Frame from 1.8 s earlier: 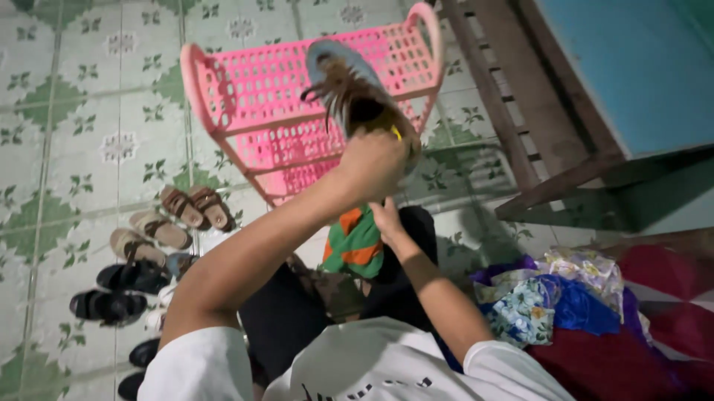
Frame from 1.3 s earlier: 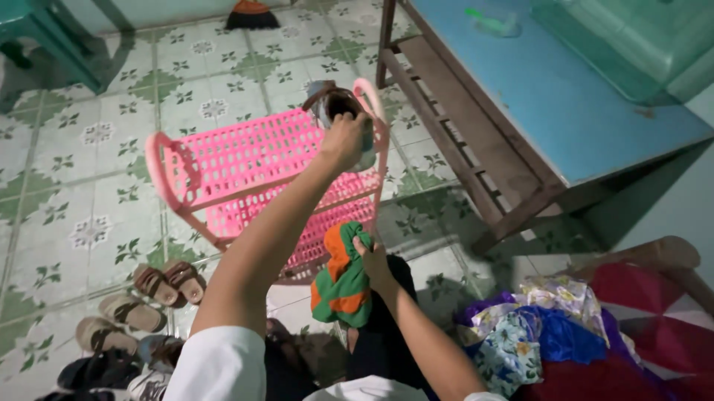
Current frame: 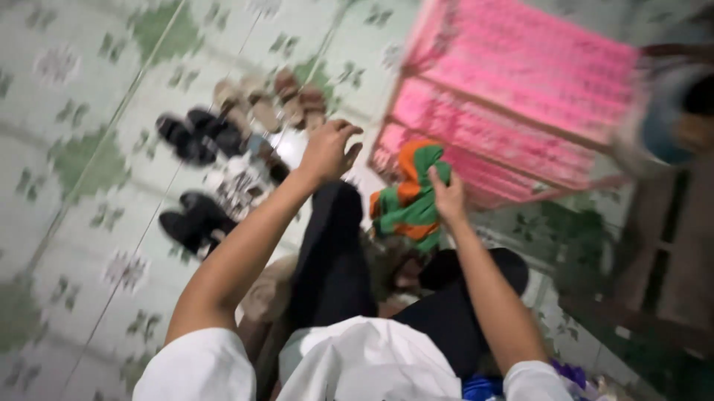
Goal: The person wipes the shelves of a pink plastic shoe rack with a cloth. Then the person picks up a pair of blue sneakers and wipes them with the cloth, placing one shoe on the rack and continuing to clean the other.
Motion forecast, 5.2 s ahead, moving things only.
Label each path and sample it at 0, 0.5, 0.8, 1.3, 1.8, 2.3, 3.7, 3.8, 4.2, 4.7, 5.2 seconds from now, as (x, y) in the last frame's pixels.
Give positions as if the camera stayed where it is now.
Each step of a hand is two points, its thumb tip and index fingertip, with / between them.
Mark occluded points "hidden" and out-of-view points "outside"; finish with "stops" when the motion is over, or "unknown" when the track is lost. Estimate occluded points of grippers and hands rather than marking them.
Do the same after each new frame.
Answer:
blue sneaker with brown laces: (267, 157) (267, 157) (272, 159) (282, 169) (266, 148) (262, 105) (472, 180) (481, 180) (488, 201) (488, 202) (464, 203)
green and orange cloth: (411, 195) (366, 177) (356, 176) (355, 178) (359, 174) (374, 183) (429, 275) (427, 278) (420, 276) (459, 276) (586, 216)
left hand: (359, 145)/(361, 131) (293, 186)/(285, 172) (298, 196)/(291, 186) (306, 203)/(300, 192) (289, 179)/(280, 170) (278, 139)/(259, 119) (423, 275)/(413, 252) (428, 284)/(420, 259) (445, 286)/(439, 238) (471, 236)/(461, 221) (442, 237)/(442, 213)
right hand: (432, 167)/(428, 166) (372, 166)/(378, 156) (362, 171)/(367, 161) (359, 169)/(364, 161) (364, 168)/(369, 158) (387, 168)/(393, 158) (507, 204)/(472, 179) (507, 207)/(467, 183) (497, 226)/(482, 202) (489, 230)/(491, 209) (549, 180)/(598, 160)

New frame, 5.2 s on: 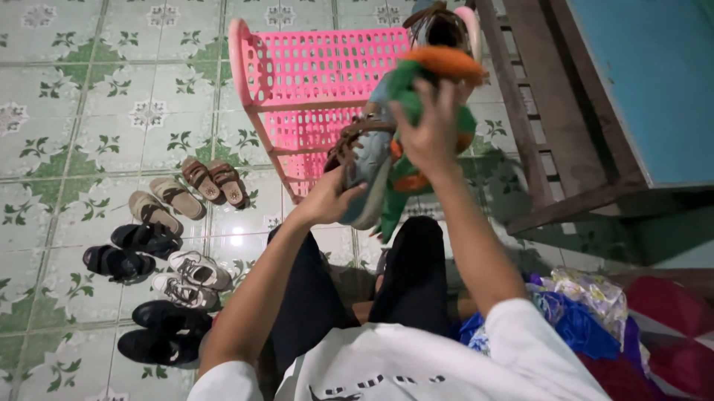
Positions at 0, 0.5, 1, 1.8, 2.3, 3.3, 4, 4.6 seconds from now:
blue sneaker with brown laces: (368, 156) (371, 113) (358, 167) (350, 151) (308, 107) (303, 100) (330, 92) (341, 147)
green and orange cloth: (430, 117) (369, 145) (381, 115) (348, 112) (333, 176) (349, 193) (357, 158) (383, 107)
left hand: (363, 184)/(356, 169) (350, 190)/(353, 184) (359, 187)/(355, 183) (298, 146)/(341, 150) (247, 147)/(282, 137) (260, 136)/(275, 123) (286, 133)/(313, 121) (307, 131)/(321, 130)
right hand: (395, 106)/(416, 82) (348, 182)/(351, 153) (356, 106)/(373, 65) (340, 124)/(346, 79) (349, 212)/(329, 186) (351, 208)/(353, 186) (334, 184)/(336, 154) (349, 90)/(362, 55)

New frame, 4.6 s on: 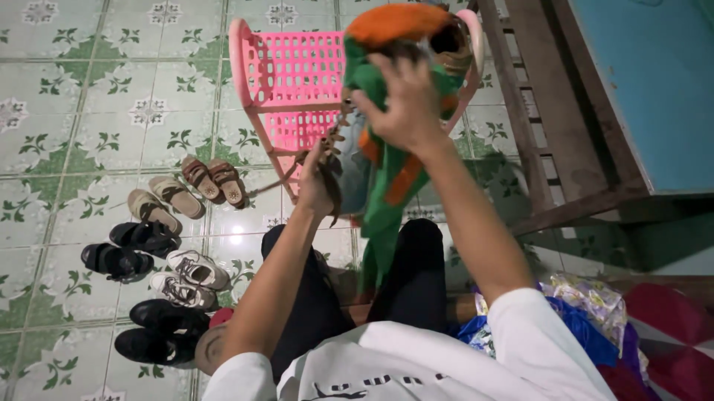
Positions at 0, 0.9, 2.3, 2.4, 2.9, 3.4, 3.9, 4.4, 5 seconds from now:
blue sneaker with brown laces: (350, 156) (338, 144) (331, 95) (325, 97) (325, 95) (338, 154) (357, 143) (341, 121) (369, 146)
green and orange cloth: (396, 117) (371, 165) (381, 183) (378, 190) (390, 192) (389, 128) (407, 134) (366, 211) (386, 208)
left hand: (316, 140)/(330, 139) (275, 138)/(312, 130) (303, 121)/(315, 119) (304, 117)/(317, 111) (307, 127)/(318, 119) (342, 160)/(349, 157) (354, 168)/(355, 166) (332, 153)/(340, 152) (390, 190)/(369, 179)
right hand: (361, 100)/(375, 64) (350, 132)/(358, 110) (361, 167)/(370, 131) (356, 176)/(367, 142) (401, 162)/(404, 139) (352, 135)/(363, 111) (409, 83)/(427, 69) (361, 197)/(369, 185) (407, 142)/(400, 132)

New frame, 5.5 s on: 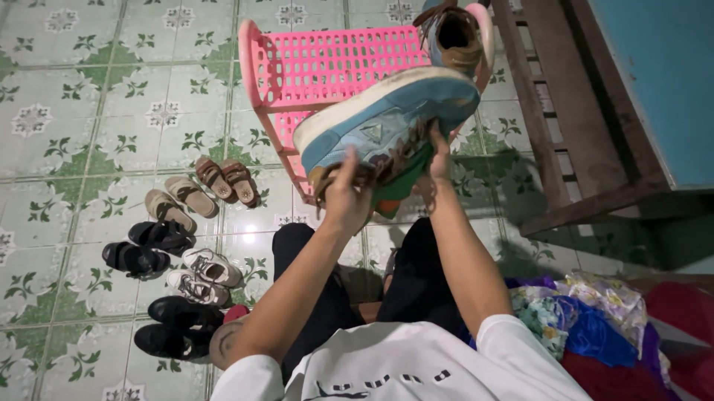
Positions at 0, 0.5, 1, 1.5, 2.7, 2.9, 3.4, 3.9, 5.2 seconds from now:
blue sneaker with brown laces: (385, 128) (361, 128) (344, 138) (325, 154) (331, 149) (331, 144) (312, 139) (323, 133) (340, 144)
green and orange cloth: (402, 180) (405, 190) (428, 135) (378, 154) (379, 150) (386, 154) (368, 145) (395, 160) (396, 165)
left hand: (349, 152)/(361, 168) (315, 139)/(341, 128) (345, 151)/(369, 157) (351, 170)/(366, 166) (367, 184)/(367, 165) (354, 157)/(359, 166) (342, 151)/(356, 147) (323, 140)/(336, 139) (346, 155)/(364, 151)
right hand: (435, 121)/(421, 124) (440, 122)/(444, 109) (403, 116)/(416, 109) (357, 156)/(364, 144) (363, 137)/(375, 124) (389, 127)/(401, 119) (344, 163)/(353, 143) (394, 139)/(399, 126) (373, 110)/(380, 104)

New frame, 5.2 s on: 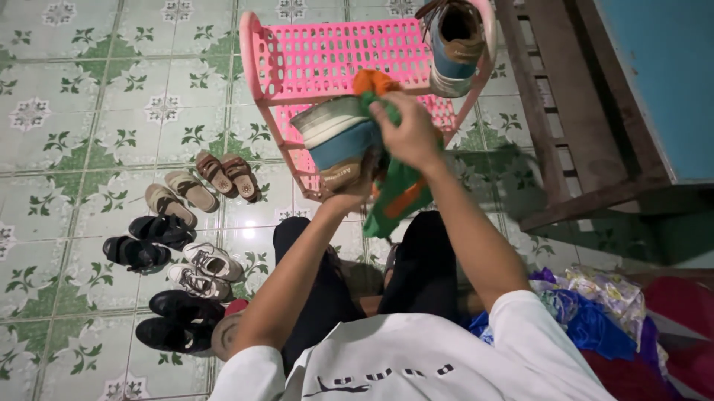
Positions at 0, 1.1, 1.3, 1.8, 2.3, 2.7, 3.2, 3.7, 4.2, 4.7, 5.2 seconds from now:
blue sneaker with brown laces: (339, 140) (347, 116) (343, 113) (355, 131) (353, 154) (369, 116) (357, 137) (343, 125) (317, 131) (301, 121) (328, 155)
green and orange cloth: (396, 162) (389, 177) (387, 157) (398, 139) (379, 133) (370, 143) (395, 137) (385, 188) (403, 167) (387, 141) (376, 160)
left hand: (345, 151)/(364, 147) (317, 122)/(353, 119) (328, 121)/(358, 121) (353, 134)/(365, 141) (314, 138)/(363, 135) (306, 135)/(361, 123) (324, 136)/(379, 144) (314, 120)/(339, 118) (382, 181)/(375, 181) (367, 187)/(363, 186) (354, 151)/(355, 164)
right hand: (373, 106)/(380, 99) (376, 98)/(390, 89) (368, 110)/(380, 96) (395, 96)/(401, 84) (355, 152)/(348, 131) (378, 175)/(368, 153) (373, 111)/(376, 92) (409, 146)/(412, 140) (373, 136)/(377, 125) (348, 153)/(348, 137) (388, 162)/(386, 143)

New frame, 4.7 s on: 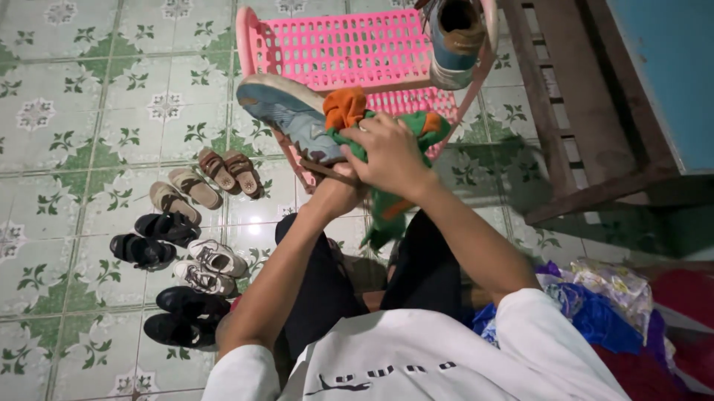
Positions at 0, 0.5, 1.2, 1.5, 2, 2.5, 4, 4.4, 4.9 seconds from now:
blue sneaker with brown laces: (299, 120) (326, 155) (360, 111) (341, 123) (323, 132) (329, 103) (337, 96) (325, 108) (335, 114)
green and orange cloth: (385, 139) (374, 159) (367, 151) (376, 182) (385, 187) (368, 206) (384, 144) (377, 190) (374, 168)
left hand: (367, 186)/(363, 185) (352, 150)/(354, 163) (305, 129)/(342, 119) (319, 129)/(336, 131) (375, 156)/(373, 154) (387, 161)/(375, 170) (326, 147)/(329, 141) (294, 127)/(317, 129) (298, 137)/(322, 139)
right hand: (346, 152)/(346, 136) (387, 161)/(384, 141) (363, 178)/(360, 157) (390, 157)/(390, 151) (408, 124)/(405, 118) (396, 131)/(380, 127) (337, 146)/(341, 123) (359, 157)/(363, 146) (343, 150)/(349, 121)

